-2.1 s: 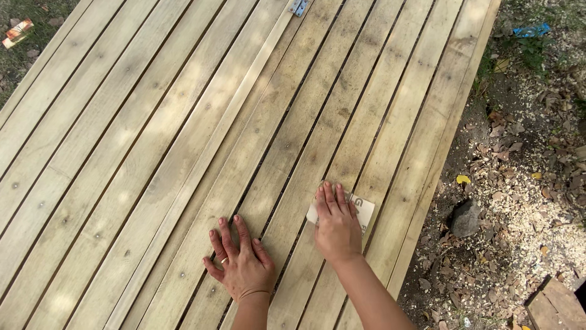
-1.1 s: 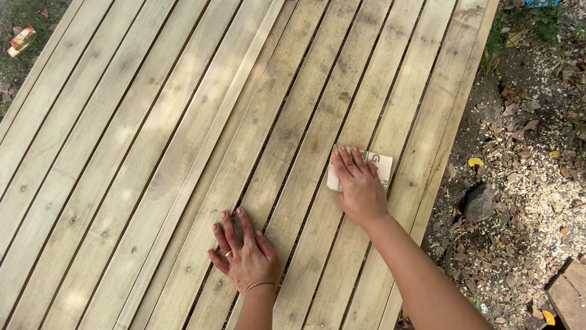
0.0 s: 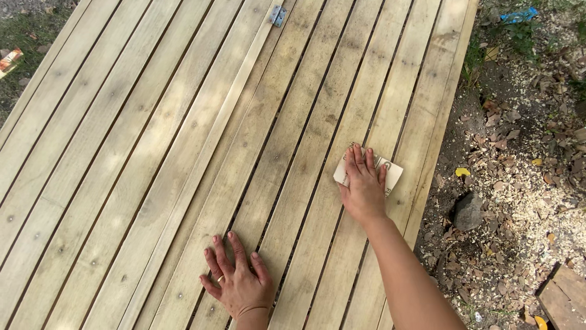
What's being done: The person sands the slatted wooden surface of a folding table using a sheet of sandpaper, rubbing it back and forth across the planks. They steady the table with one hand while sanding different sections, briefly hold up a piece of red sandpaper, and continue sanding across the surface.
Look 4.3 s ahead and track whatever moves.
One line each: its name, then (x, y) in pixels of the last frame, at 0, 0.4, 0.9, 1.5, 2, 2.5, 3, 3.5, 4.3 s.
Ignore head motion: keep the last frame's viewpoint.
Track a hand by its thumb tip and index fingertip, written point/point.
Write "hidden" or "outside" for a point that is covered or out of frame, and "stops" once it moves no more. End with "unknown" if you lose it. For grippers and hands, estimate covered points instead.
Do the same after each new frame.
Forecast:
sandpaper sheet with red grit and beige printed back: (368, 174) (361, 189) (346, 303) outside (384, 159) outside outside outside (363, 268)
left hand: (253, 255)/(230, 234) (252, 254)/(228, 234) (252, 254)/(228, 234) (252, 253)/(228, 232) (255, 248)/(231, 226) (281, 294)/(275, 262) outside/(269, 311) outside/(270, 313) (317, 251)/(317, 222)
right hand: (340, 183)/(348, 153) (315, 232)/(349, 197) (322, 299)/(323, 273) outside/(304, 309) (346, 138)/(355, 113) outside outside outside (335, 245)/(341, 220)

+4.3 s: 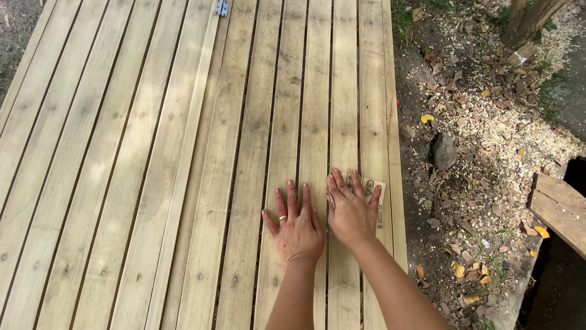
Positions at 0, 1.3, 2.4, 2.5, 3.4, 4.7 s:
sandpaper sheet with red grit and beige printed back: (357, 202) (374, 200) (377, 239) (370, 170) (388, 260) (406, 301)
left hand: (312, 204)/(304, 178) (307, 221)/(302, 196) stops
right hand: (326, 190)/(325, 168) (343, 194)/(341, 170) (345, 228)/(339, 201) (340, 158)/(340, 141) (356, 255)/(359, 226) (371, 292)/(370, 265)

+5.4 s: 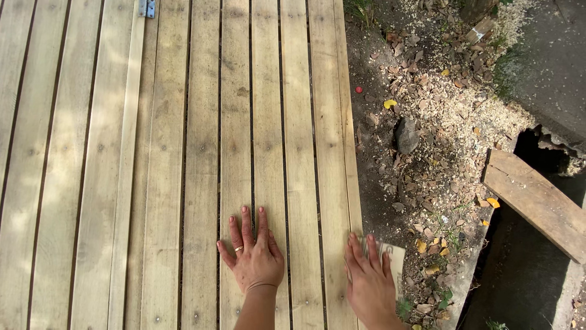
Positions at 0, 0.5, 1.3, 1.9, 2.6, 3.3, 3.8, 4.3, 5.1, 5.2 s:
sandpaper sheet with red grit and beige printed back: (375, 270) (374, 279) (364, 205) (368, 258) (346, 121) (344, 91) (340, 3) (346, 160) (249, 127) (240, 77)
left hand: (269, 234)/(262, 208) (268, 231)/(261, 205) (269, 230)/(262, 205) (268, 232)/(260, 207) (245, 242)/(236, 221) (289, 140)/(278, 119) (292, 148)/(280, 130) (305, 143)/(292, 138) (275, 125)/(246, 101) (265, 69)/(237, 51)
right hand: (347, 265)/(347, 236) (352, 289)/(345, 254) (335, 190)/(334, 172) (348, 256)/(352, 232) (316, 124)/(322, 95) (321, 86)/(319, 67) outside (350, 150)/(346, 153) (278, 94)/(276, 72) (282, 93)/(277, 72)

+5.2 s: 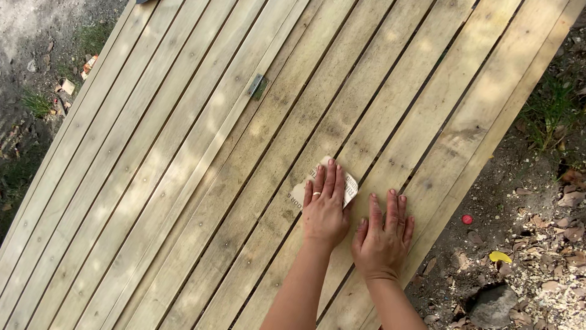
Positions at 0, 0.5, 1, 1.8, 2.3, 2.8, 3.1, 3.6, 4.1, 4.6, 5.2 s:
sandpaper sheet with red grit and beige printed back: (324, 187) (242, 312) (309, 152) (269, 265) (265, 267) (286, 208) (273, 207) (263, 253) (264, 262) (294, 220) (272, 249)
left hand: (357, 192)/(339, 157) (272, 296)/(259, 265) (336, 158)/(331, 125) (289, 276)/(291, 249) (286, 277)/(290, 250) (301, 223)/(308, 194) (296, 209)/(294, 186) (283, 265)/(287, 236) (284, 272)/(292, 243) (309, 236)/(318, 208) (286, 263)/(295, 234)
right hand: (363, 218)/(373, 193) (349, 217)/(362, 193) (346, 228)/(360, 202) (344, 230)/(360, 205) stops

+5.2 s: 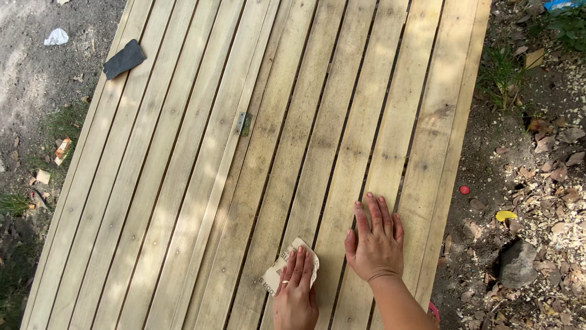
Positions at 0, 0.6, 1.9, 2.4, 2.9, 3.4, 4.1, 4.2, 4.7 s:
sandpaper sheet with red grit and beige printed back: (290, 270) (303, 219) (282, 154) (277, 223) (283, 231) (288, 225) (266, 282) (269, 242) (229, 295)
left hand: (307, 280)/(307, 248) (319, 236)/(319, 202) (301, 162)/(295, 134) (288, 235)/(294, 203) (299, 243)/(302, 212) (303, 240)/(307, 210) (280, 290)/(282, 260) (283, 253)/(285, 224) (252, 295)/(246, 266)
right hand: (352, 231)/(357, 204) (356, 226)/(362, 198) (339, 214)/(341, 184) (338, 217)/(342, 186) (337, 217)/(340, 184) (338, 217)/(342, 186) (336, 215)/(338, 186) stops

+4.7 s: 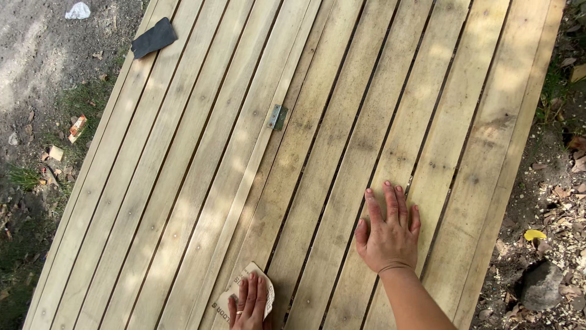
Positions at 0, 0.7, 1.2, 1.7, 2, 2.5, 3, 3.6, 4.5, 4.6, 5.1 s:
sandpaper sheet with red grit and beige printed back: (244, 296) (235, 306) (242, 247) (245, 253) (264, 214) (264, 210) (259, 221) (256, 246) (267, 214) (284, 165) (279, 208)
left hand: (266, 297)/(263, 268) (258, 294)/(254, 266) (264, 252)/(264, 226) (263, 260)/(264, 232) (283, 219)/(279, 195) (284, 217)/(281, 194) (280, 227)/(278, 202) (278, 249)/(281, 227) (290, 213)/(287, 190) (307, 167)/(306, 144) (296, 214)/(297, 185)

